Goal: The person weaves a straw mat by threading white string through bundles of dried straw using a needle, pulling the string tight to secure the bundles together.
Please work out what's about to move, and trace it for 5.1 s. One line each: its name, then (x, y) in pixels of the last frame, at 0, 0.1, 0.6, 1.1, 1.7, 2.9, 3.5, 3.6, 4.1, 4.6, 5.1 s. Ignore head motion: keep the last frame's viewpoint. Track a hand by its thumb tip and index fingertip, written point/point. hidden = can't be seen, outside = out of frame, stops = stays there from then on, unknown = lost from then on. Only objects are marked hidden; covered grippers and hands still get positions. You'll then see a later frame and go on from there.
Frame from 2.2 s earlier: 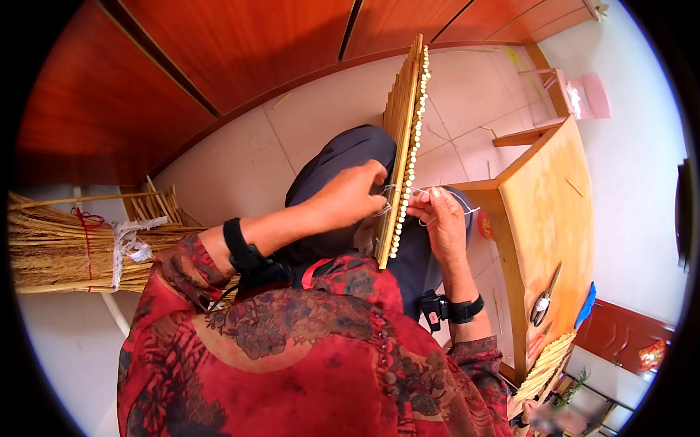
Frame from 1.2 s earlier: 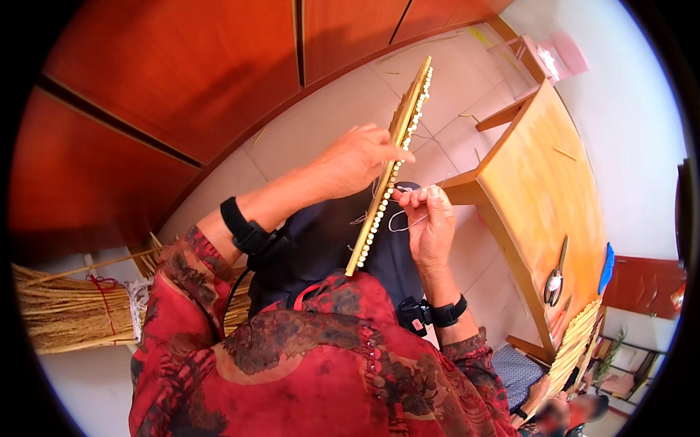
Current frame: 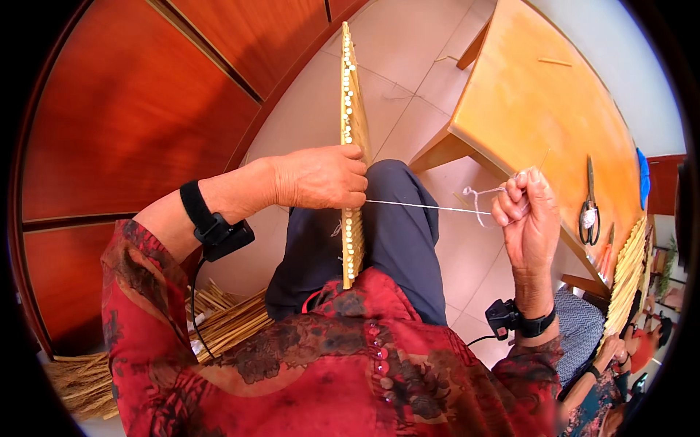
woven straw mat: (353, 153) (352, 157) (351, 152) (344, 181) (333, 178) (334, 184) (328, 180) (326, 180) (315, 181) stops
needle with white string: (448, 209) (450, 211) (460, 189) (418, 203) (412, 208) (410, 218) (433, 214) (436, 216) (393, 250) (398, 246) (398, 248)
left hand: (345, 203)/(347, 198) (344, 209)/(345, 205) (335, 174)/(358, 170) (320, 191)/(323, 189) (314, 224)/(326, 220) (311, 227)/(322, 224) (314, 228)/(323, 223) (315, 233)/(323, 226) (321, 196)/(328, 189) (336, 203)/(330, 198) (336, 203)/(332, 197)
right hand: (539, 171)/(522, 186) (543, 171)/(526, 188) (532, 190)/(516, 191) (410, 225)/(397, 230) (372, 230)/(372, 226) (357, 243)/(344, 231) (363, 244)/(349, 232) (362, 243)/(348, 233) (379, 229)/(365, 219) (394, 221)/(383, 212) (391, 223)/(381, 215)

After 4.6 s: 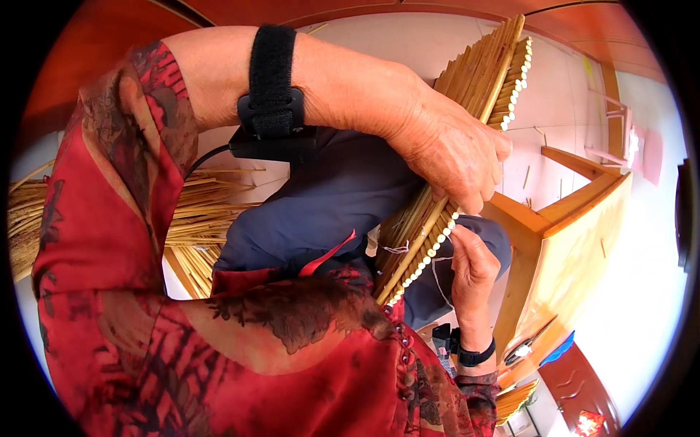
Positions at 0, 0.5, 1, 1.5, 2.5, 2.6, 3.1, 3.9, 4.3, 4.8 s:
woven straw mat: (451, 164) (450, 163) (452, 162) (452, 163) (454, 162) (456, 163) (454, 162) (453, 163) (457, 165) (469, 170)
needle with white string: (436, 264) (435, 265) (435, 264) (435, 264) (440, 256) (440, 256) (439, 255) (443, 274) stops
left hand: (449, 203)/(449, 193) (446, 199)/(448, 191) (445, 195)/(448, 188) (445, 194)/(447, 186) (447, 197)/(450, 190) (447, 195)/(450, 188) (444, 197)/(447, 190) (445, 196)/(448, 188) (450, 194)/(456, 190) (462, 196)/(467, 195)
right hand: (450, 242)/(451, 228) (445, 240)/(448, 229) (443, 237)/(445, 227) (442, 235)/(444, 225) (447, 240)/(447, 227) (448, 241)/(447, 228) (446, 238)/(442, 227) (440, 229)/(437, 226) (441, 227)/(441, 225) (454, 230)/(454, 226)

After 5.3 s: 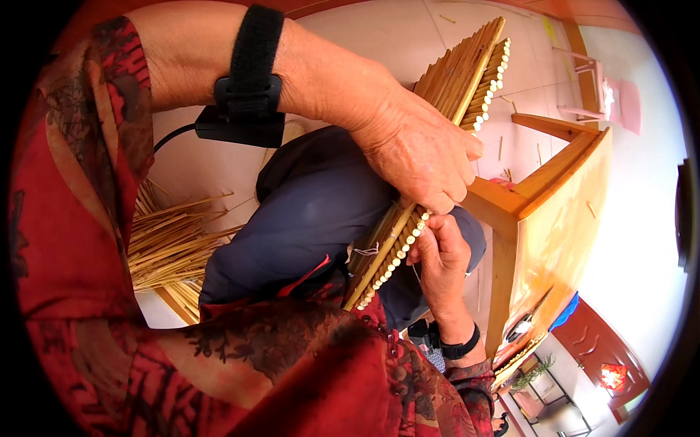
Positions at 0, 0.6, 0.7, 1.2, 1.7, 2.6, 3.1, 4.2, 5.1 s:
woven straw mat: (427, 164) (425, 165) (422, 164) (440, 196) (453, 276) (415, 273) (396, 268) (391, 275) (357, 280)
needle with white string: (417, 273) (469, 279) hidden hidden hidden hidden hidden hidden outside
left hand: (419, 200)/(422, 194) (417, 195)/(418, 187) (414, 197)/(418, 189) (472, 187)/(495, 149) (501, 230)/(536, 158) (507, 238)/(524, 154) (520, 219)/(538, 157) (535, 253)/(558, 162) unknown
right hand: (418, 226)/(416, 224) (421, 220)/(423, 193) (438, 230)/(446, 200) (523, 254)/(560, 241) (619, 258)/(644, 230) (530, 297)/(558, 306) (526, 326)/(545, 344) (545, 321)/(567, 337) unknown

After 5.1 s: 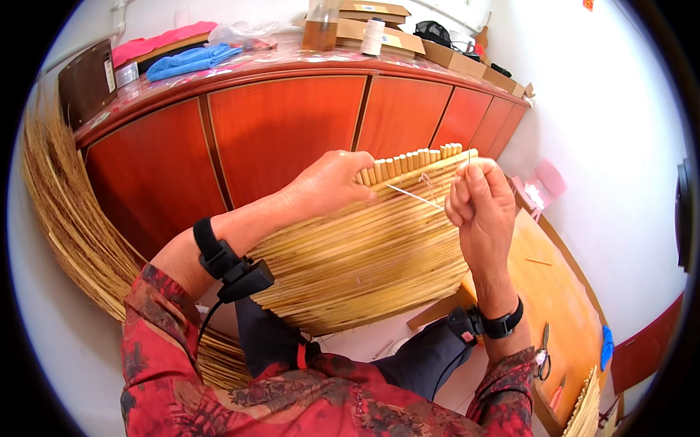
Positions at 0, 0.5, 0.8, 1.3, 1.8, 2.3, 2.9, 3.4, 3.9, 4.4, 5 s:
woven straw mat: (355, 249) (374, 200) (398, 245) (420, 286) (415, 287) (414, 291) (412, 287) (414, 291) (399, 291) (392, 289) (391, 287)
needle with white string: (421, 199) (417, 181) (453, 251) (447, 303) (430, 314) (442, 287) (450, 292) (490, 321) (462, 278) (462, 296) (468, 302)
left hand: (373, 193)/(371, 173) (385, 163)/(375, 150) (399, 222)/(397, 217) (420, 270)/(414, 259) (430, 282)/(427, 273) (426, 272)/(427, 269) (427, 264)/(426, 265) (427, 264)/(427, 267) (421, 278)/(416, 251) (408, 265)/(401, 255) (394, 280)/(395, 268)
right hand: (479, 161)/(467, 171) (457, 162)/(445, 166) (558, 291)/(552, 289) (455, 285)/(455, 281) (445, 282)/(442, 283) (458, 282)/(454, 285) (479, 299)/(475, 304) (533, 345)/(527, 349) (526, 285)/(517, 287) (498, 303)/(490, 310) (506, 329)/(502, 328)

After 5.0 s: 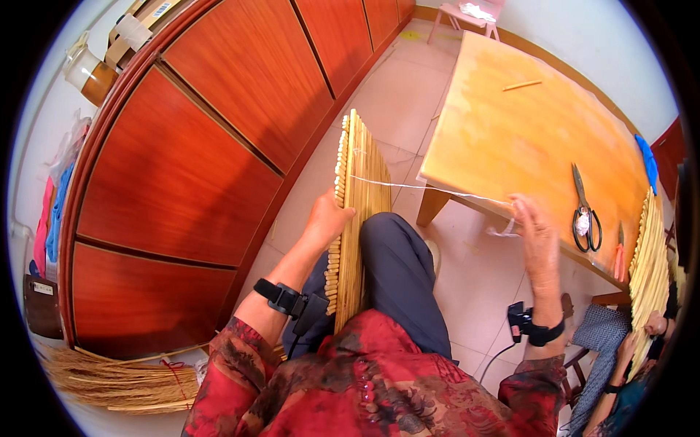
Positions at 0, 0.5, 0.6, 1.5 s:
woven straw mat: (355, 219) (323, 200) (307, 201) (286, 202)
needle with white string: (448, 191) (359, 209) (312, 214) (242, 250)
left hand: (352, 210)/(348, 194) (289, 230)/(283, 201) (270, 246)/(262, 214) (249, 292)/(241, 255)
right hand: (518, 205)/(512, 204) (419, 215)/(401, 202) (358, 227)/(346, 220) (274, 259)/(259, 242)

